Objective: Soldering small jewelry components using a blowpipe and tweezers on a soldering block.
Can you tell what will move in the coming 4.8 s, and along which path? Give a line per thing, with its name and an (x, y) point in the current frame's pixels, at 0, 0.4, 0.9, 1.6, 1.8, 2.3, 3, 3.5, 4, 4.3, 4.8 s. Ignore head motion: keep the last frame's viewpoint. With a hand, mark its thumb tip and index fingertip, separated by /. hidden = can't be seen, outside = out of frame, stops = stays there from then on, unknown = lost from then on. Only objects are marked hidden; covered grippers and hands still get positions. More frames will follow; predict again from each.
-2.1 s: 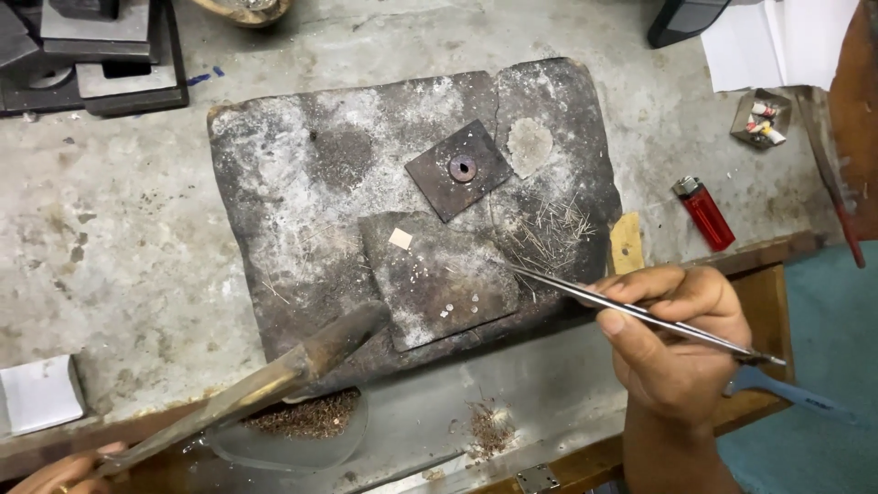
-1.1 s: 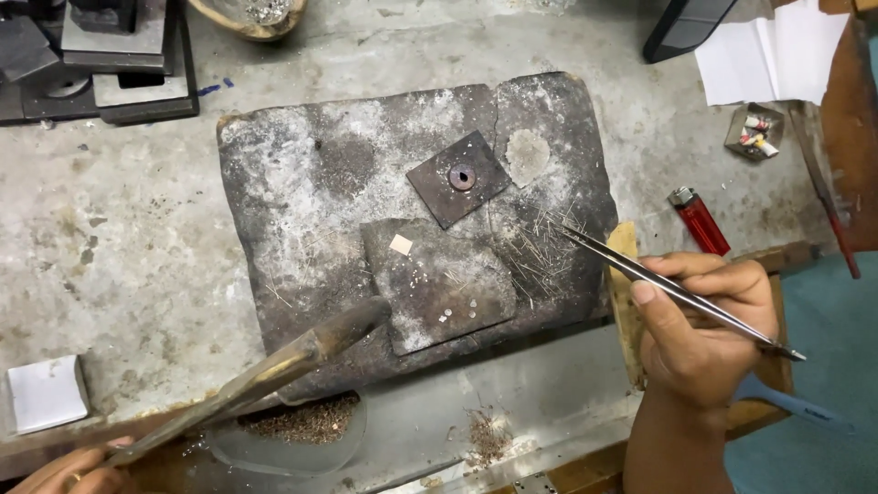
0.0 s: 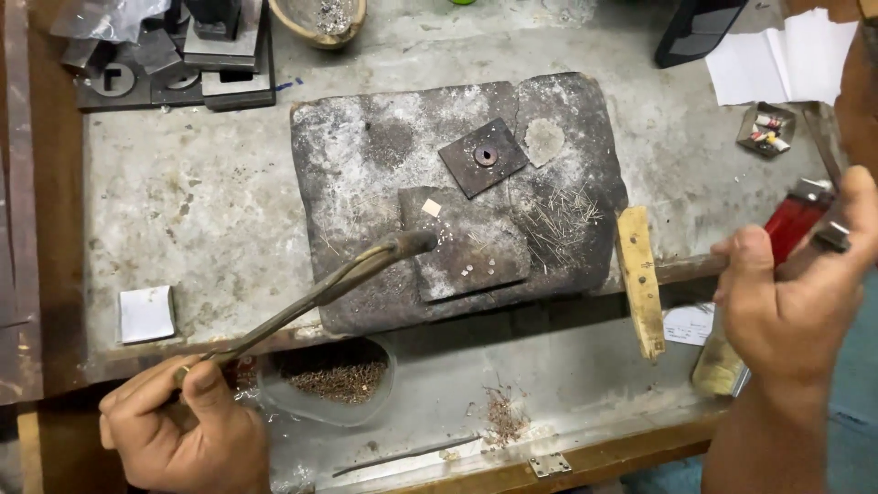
brass blowpipe torch: (310, 302) (331, 328) (324, 341) (306, 320) (310, 315) (314, 317) stops
steel tweezers: (831, 236) (568, 450) (492, 391) (755, 220) (736, 229) (666, 261) (613, 250) (623, 229) (617, 265) (611, 264) (591, 291)
red lighter: (793, 222) (547, 385) (463, 343) (688, 215) (672, 207) stops
left hand: (204, 356)/(194, 366) (214, 384)/(199, 394) (196, 393)/(184, 406) (186, 370)/(178, 381) (185, 364)/(184, 375) (191, 362)/(196, 375) (195, 357)/(190, 371) (197, 357)/(188, 369) (196, 357)/(189, 370) (201, 355)/(193, 368) (205, 356)/(191, 367)
right hand: (752, 228)/(827, 186) (540, 360)/(562, 328) (462, 324)/(498, 300) (753, 201)/(759, 227) (753, 220)/(756, 247) (750, 276)/(711, 263) (569, 262)/(606, 245) (581, 231)/(627, 228) (575, 266)/(613, 255) (567, 265)/(607, 257) (551, 294)/(587, 286)

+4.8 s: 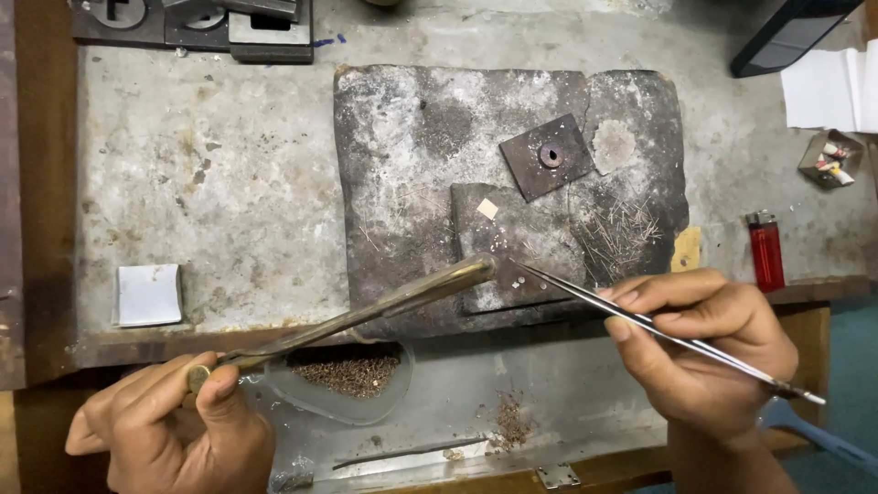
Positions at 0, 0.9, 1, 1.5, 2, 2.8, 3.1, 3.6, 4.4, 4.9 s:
brass blowpipe torch: (347, 320) (351, 318) (352, 319) (352, 318) (351, 315) (356, 314) (357, 313) (358, 313) (347, 322) (382, 332)
steel tweezers: (664, 332) (540, 369) (531, 380) (609, 385) (651, 342) (602, 334) (601, 334) (602, 333) (631, 347) (627, 358)
left hand: (218, 361)/(199, 369) (229, 355)/(231, 373) (230, 353)/(231, 371) (229, 357)/(233, 380) (224, 349)/(227, 374) (231, 350)/(229, 367) (234, 351)/(227, 368) (233, 352)/(234, 373) (212, 364)/(195, 371) (252, 366)/(227, 364)
right hand: (613, 327)/(661, 326) (523, 377)/(547, 391) (510, 375)/(536, 399) (570, 373)/(608, 380) (603, 336)/(652, 351) (584, 334)/(615, 337) (583, 333)/(612, 336) (582, 334)/(614, 336) (620, 357)/(650, 356) (616, 368)/(646, 370)

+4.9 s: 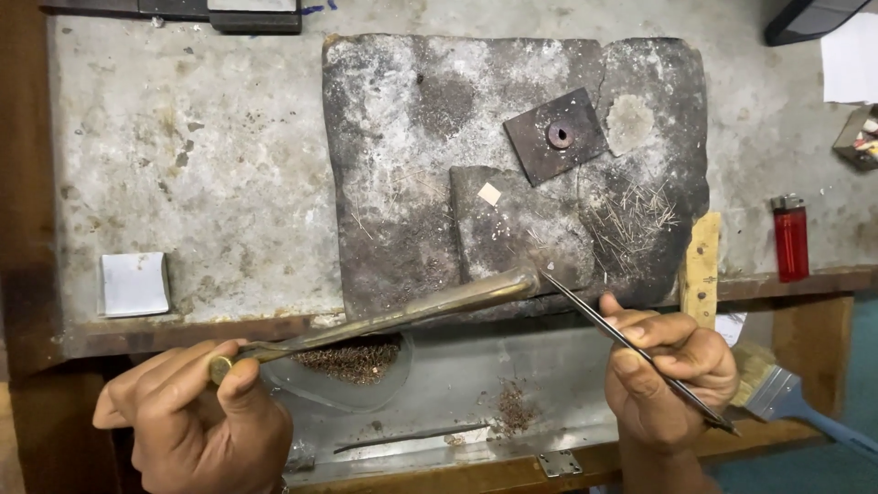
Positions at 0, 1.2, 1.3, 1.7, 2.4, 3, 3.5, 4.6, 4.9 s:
brass blowpipe torch: (379, 322) (369, 320) (367, 320) (381, 323) (386, 320) (386, 321) (387, 320) (351, 313) (351, 314)
left hand: (240, 359)/(216, 356) (231, 362)/(211, 363) (229, 358)/(211, 359) (247, 355)/(223, 351) (252, 352)/(228, 348) (253, 352)/(228, 349) (254, 351)/(230, 350) (221, 356)/(198, 361) (221, 356)/(199, 363)

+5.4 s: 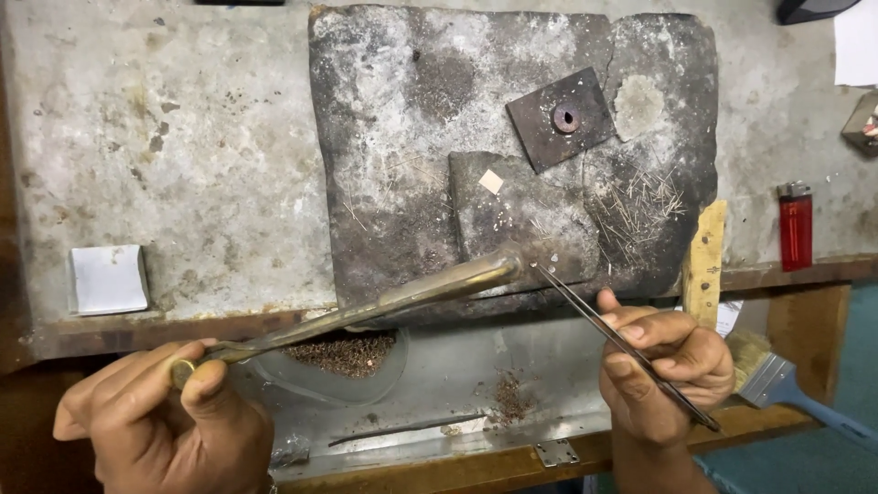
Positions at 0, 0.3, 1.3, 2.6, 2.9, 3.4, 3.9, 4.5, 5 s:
brass blowpipe torch: (353, 313) (369, 321) (389, 318) (338, 313) (333, 315) (338, 309) (361, 294) (369, 291) (369, 290)
steel tweezers: (628, 347) (631, 350) (636, 354) (654, 346) (642, 342) (659, 342) (646, 311) stops
left hand: (205, 365)/(183, 368) (224, 360)/(199, 361) (243, 356)/(219, 351) (186, 359)/(169, 360) (184, 357)/(166, 358) (188, 357)/(172, 361) (217, 342)/(198, 351) (233, 337)/(209, 341) (229, 338)/(208, 344)
right hand: (619, 364)/(659, 369) (619, 363)/(657, 369) (621, 362)/(658, 370) (640, 355)/(683, 363) (607, 349)/(665, 353) (618, 343)/(668, 352) (632, 316)/(674, 318) (620, 312)/(665, 316) (620, 315)/(664, 317)

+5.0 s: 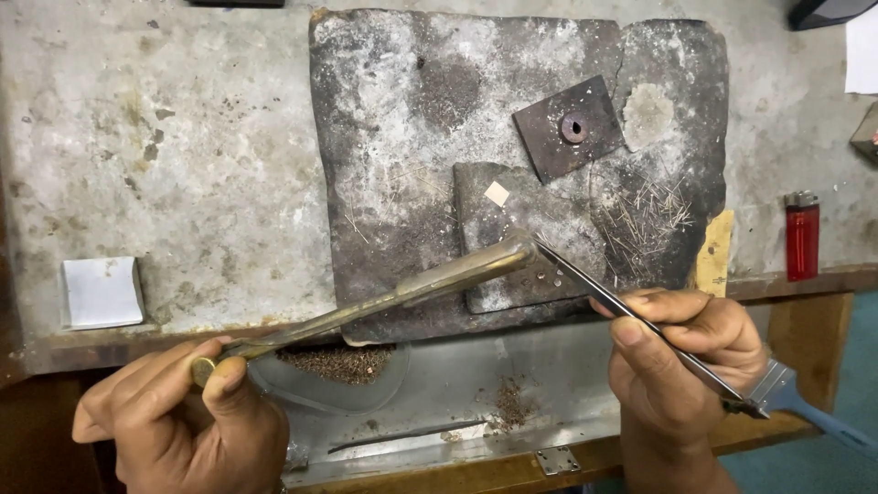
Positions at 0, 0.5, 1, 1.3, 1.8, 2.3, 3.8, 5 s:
brass blowpipe torch: (369, 305) (367, 307) (349, 323) (367, 345) (374, 342) (352, 337) (379, 333) (353, 332)
steel tweezers: (649, 329) (648, 330) (659, 349) (646, 361) (644, 363) stops
left hand: (225, 358)/(203, 363) (224, 359)/(200, 365) (196, 374)/(180, 370) (216, 378)/(192, 375) (224, 375)/(200, 371) (201, 384)/(184, 375) (236, 368)/(207, 360) (202, 378)/(184, 369)
right hand: (625, 331)/(670, 335) (621, 329)/(666, 338) (648, 361)/(686, 367) (638, 376)/(681, 382) (633, 376)/(675, 382) stops

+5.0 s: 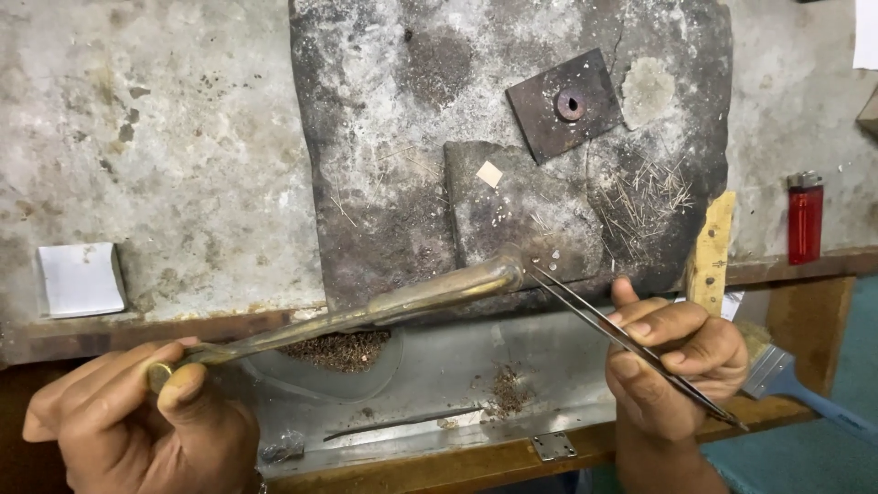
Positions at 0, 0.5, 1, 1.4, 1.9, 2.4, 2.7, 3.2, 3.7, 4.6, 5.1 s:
brass blowpipe torch: (343, 318) (344, 320) (339, 322) (349, 323) (335, 318) (336, 313) (337, 314) (335, 313) (336, 310) (334, 299) (340, 296)
steel tweezers: (637, 347) (632, 359) (640, 359) (636, 361) (641, 361) (660, 337) (663, 335) (663, 344) (663, 343) (637, 322) (636, 318)
right hand: (626, 364)/(670, 366) (614, 368)/(658, 371) (626, 368)/(667, 373) (615, 366)/(661, 373) (628, 371)/(672, 373) (631, 341)/(682, 344) (630, 335)/(682, 340) (629, 347)/(678, 350) (625, 337)/(677, 350) (610, 324)/(661, 336) (609, 316)/(654, 329)

